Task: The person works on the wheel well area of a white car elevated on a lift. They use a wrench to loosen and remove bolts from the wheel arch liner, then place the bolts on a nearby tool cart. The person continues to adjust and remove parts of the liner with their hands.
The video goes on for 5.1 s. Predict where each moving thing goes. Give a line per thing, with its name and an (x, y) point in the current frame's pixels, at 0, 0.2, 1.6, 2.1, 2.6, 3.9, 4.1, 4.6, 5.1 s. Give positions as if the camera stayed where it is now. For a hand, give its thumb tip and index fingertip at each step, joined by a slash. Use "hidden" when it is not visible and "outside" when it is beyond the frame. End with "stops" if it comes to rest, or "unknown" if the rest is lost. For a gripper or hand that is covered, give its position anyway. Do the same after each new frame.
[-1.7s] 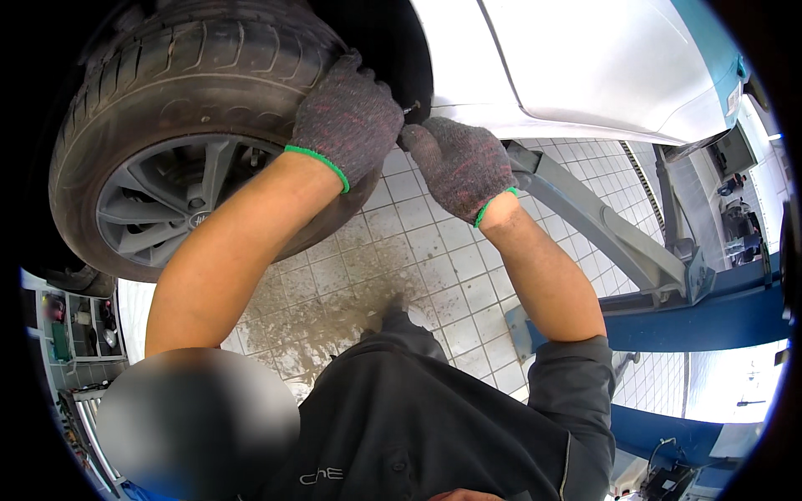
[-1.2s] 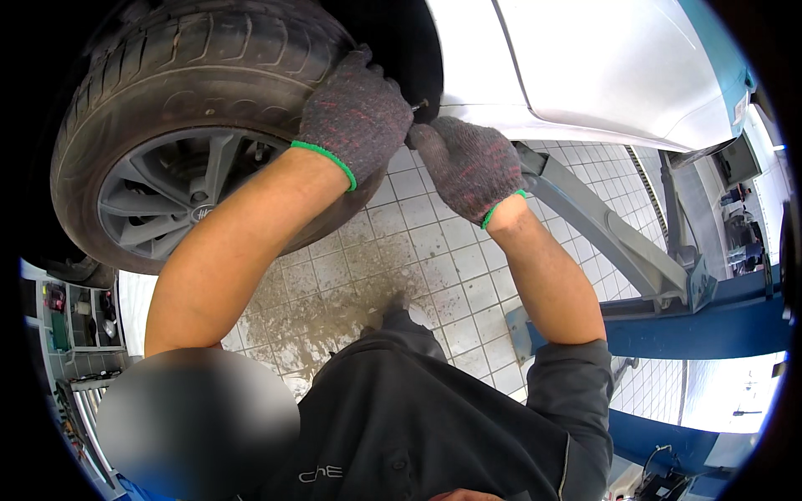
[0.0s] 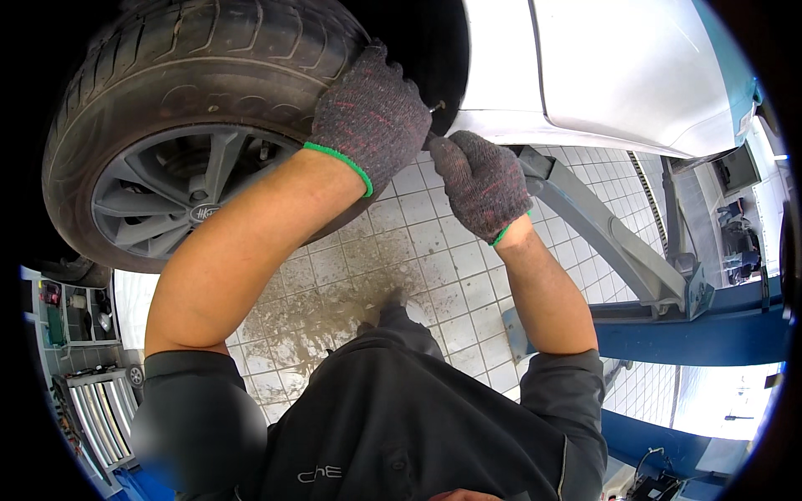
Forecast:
small silver ratchet wrench: (435, 109) (433, 109) hidden (468, 292) (521, 345) (532, 331) (542, 338) (528, 281) (508, 199)
black plastic wheel arch liner: (432, 53) (432, 53) (432, 53) (432, 53) (432, 53) (431, 92) (444, 85) (428, 99) (439, 74)
left hand: (400, 121)/(391, 117) (400, 121)/(392, 114) (409, 119)/(398, 113) (419, 246)/(421, 216) (431, 162)/(430, 153) (423, 136)/(422, 121) (428, 132)/(421, 117) (426, 138)/(422, 126) (425, 120)/(416, 104)
right hand: (451, 162)/(435, 141) (445, 152)/(432, 132) (408, 152)/(406, 148) (471, 306)/(475, 313) (525, 352)/(523, 362) (539, 338)/(541, 347) (550, 340)/(551, 350) (536, 289)/(539, 295) (526, 206)/(519, 203)

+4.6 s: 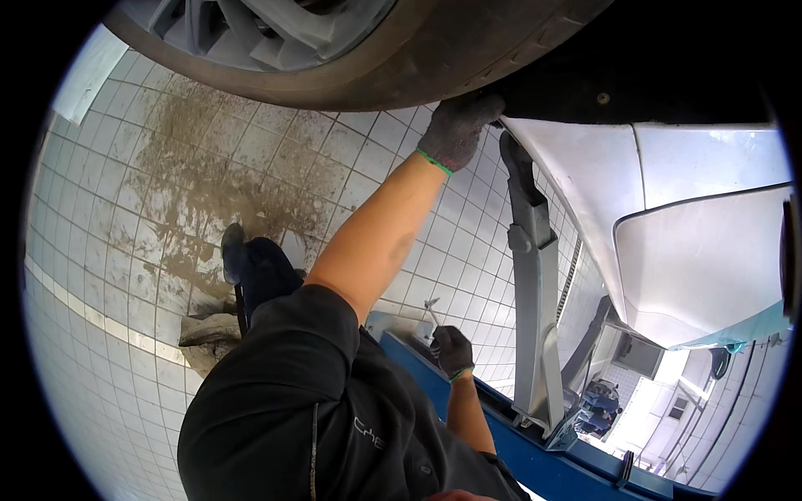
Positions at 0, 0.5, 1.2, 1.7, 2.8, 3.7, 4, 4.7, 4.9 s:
small silver ratchet wrench: (434, 317) (512, 242) (475, 220) (477, 199) (481, 206) hidden hidden hidden hidden
black plastic wheel arch liner: (614, 85) (617, 81) (625, 81) (626, 93) (637, 129) (576, 97) (581, 92) (586, 98) (602, 99)
left hand: (498, 111)/(503, 97) (507, 97)/(511, 77) (495, 98)/(500, 90) (495, 100)/(493, 86) (512, 112)/(512, 95) (482, 81)/(489, 64) (492, 81)/(496, 62) (493, 83)/(495, 73) (493, 89)/(493, 76)
right hand: (437, 331)/(434, 337) (524, 266)/(518, 256) (504, 160)/(501, 139) (524, 159)/(502, 119) (576, 170)/(516, 117) (477, 138)/(493, 117) (474, 141)/(502, 111) (482, 133)/(503, 118) (502, 124)/(510, 122)

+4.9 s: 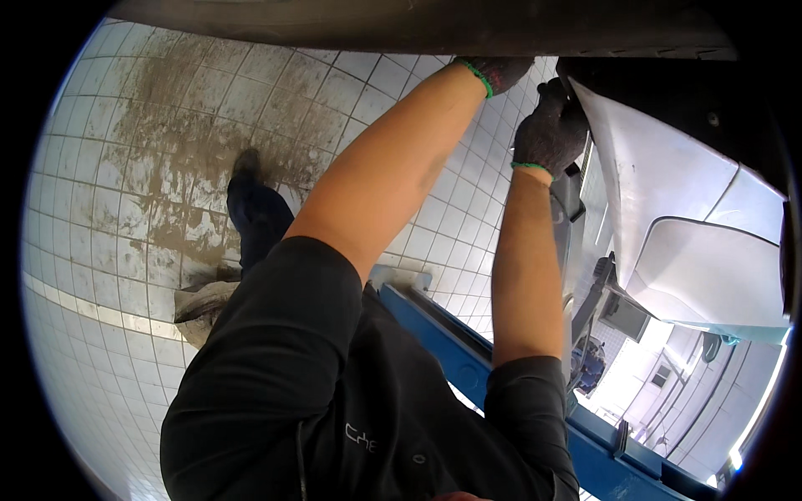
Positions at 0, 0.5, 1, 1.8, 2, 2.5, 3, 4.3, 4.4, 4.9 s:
small silver ratchet wrench: hidden (510, 158) (504, 168) (525, 201) (532, 213) hidden hidden hidden hidden hidden
black plastic wheel arch liner: (683, 95) (714, 114) (729, 112) (720, 94) (723, 94) (726, 113) (726, 105) (745, 101) hidden hidden
left hand: (539, 43)/(537, 29) (541, 69)/(543, 56) (554, 85)/(557, 62) (530, 74)/(535, 54) (544, 84)/(551, 67) (574, 77)/(575, 60) (567, 77)/(567, 63) (556, 71)/(557, 59) (526, 88)/(533, 66) (113, 342)/(115, 343)
right hand: (556, 85)/(558, 83) (571, 111)/(551, 79) (575, 110)/(556, 101) (547, 135)/(591, 89) (566, 125)/(599, 84) (591, 132)/(587, 113) (585, 136)/(601, 102) (580, 130)/(587, 58) (509, 154)/(531, 93) (359, 280)/(362, 280)

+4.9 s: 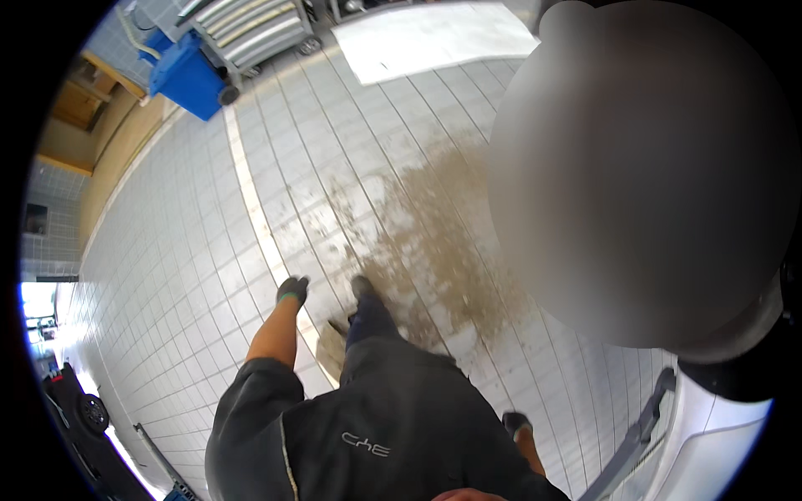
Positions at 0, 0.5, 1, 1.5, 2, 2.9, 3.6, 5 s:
small silver ratchet wrench: hidden (472, 227) (331, 48) outside outside outside outside outside
left hand: (310, 278)/(303, 278) (274, 189)/(272, 189) (238, 96)/(236, 103) outside outside outside outside outside
right hand: (497, 425)/(497, 427) (473, 202)/(472, 200) (326, 33)/(325, 39) outside outside outside outside outside

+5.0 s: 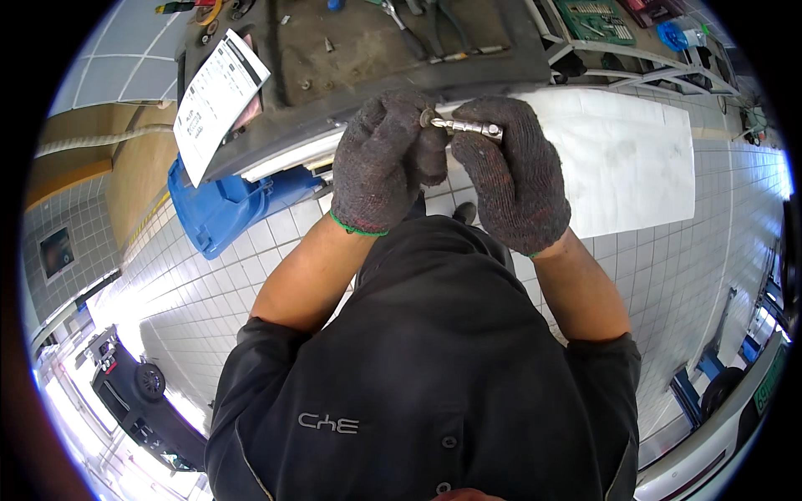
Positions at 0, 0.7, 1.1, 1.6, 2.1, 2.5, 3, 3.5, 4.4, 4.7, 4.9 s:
small silver ratchet wrench: (479, 129) (374, 44) (363, 44) (357, 62) (440, 55) (449, 77) (476, 78) (485, 94) (466, 95) (442, 88) (428, 85)
small round-headed bolt: (427, 118) (351, 60) (345, 64) (339, 79) hidden hidden hidden hidden (262, 44) (267, 47) (300, 46)
small round-headed bolt: (306, 85) (306, 85) (306, 85) (306, 85) (306, 85) (306, 85) (306, 85) (298, 78) (282, 64) (292, 69) (304, 85)
left hand: (402, 111)/(425, 115) (343, 69)/(344, 62) (329, 85)/(334, 65) (327, 93)/(332, 75) (277, 60)/(276, 58) (290, 49)/(289, 48) (278, 40)/(285, 36) (317, 84)/(318, 77) (260, 50)/(273, 60) (267, 53)/(281, 62) (294, 56)/(300, 53)
right hand: (462, 143)/(453, 121) (378, 63)/(353, 45) (363, 53)/(359, 42) (365, 79)/(341, 65) (433, 73)/(422, 63) (439, 91)/(433, 80) (467, 92)/(458, 85) (471, 113)/(465, 92) (458, 113)/(445, 95) (432, 91)/(428, 87) (418, 90)/(415, 85)

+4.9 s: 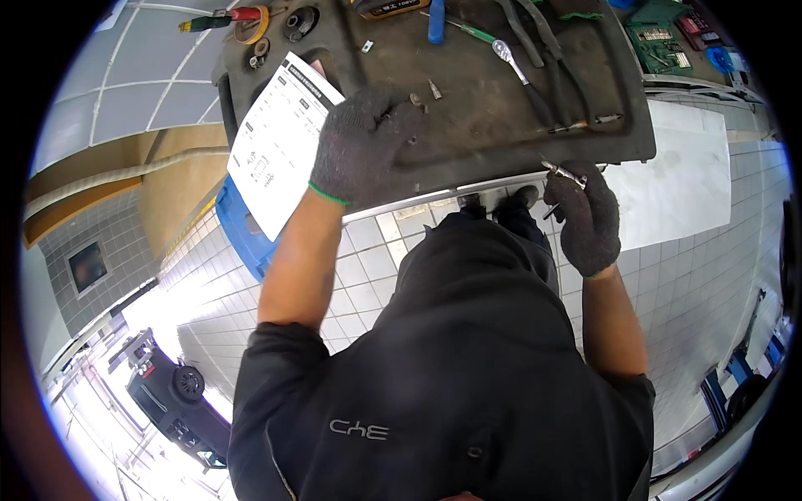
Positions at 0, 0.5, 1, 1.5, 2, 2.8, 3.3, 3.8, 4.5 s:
small silver ratchet wrench: (570, 177) (560, 154) (489, 239) (550, 312) (565, 364) (529, 435) (495, 481) (514, 492) outside
left hand: (414, 116)/(413, 107) (310, 104)/(316, 94) (454, 256)/(455, 245) (523, 310)/(522, 302) (553, 355)/(553, 341) (528, 434)/(529, 420) (501, 480)/(504, 471) (525, 488)/(524, 484) (568, 499)/(569, 496)
right hand: (563, 184)/(553, 169) (559, 164)/(555, 155) (467, 253)/(468, 232) (529, 314)/(535, 305) (555, 358)/(563, 352) (527, 429)/(532, 429) (500, 479)/(503, 479) (517, 491)/(519, 491) outside

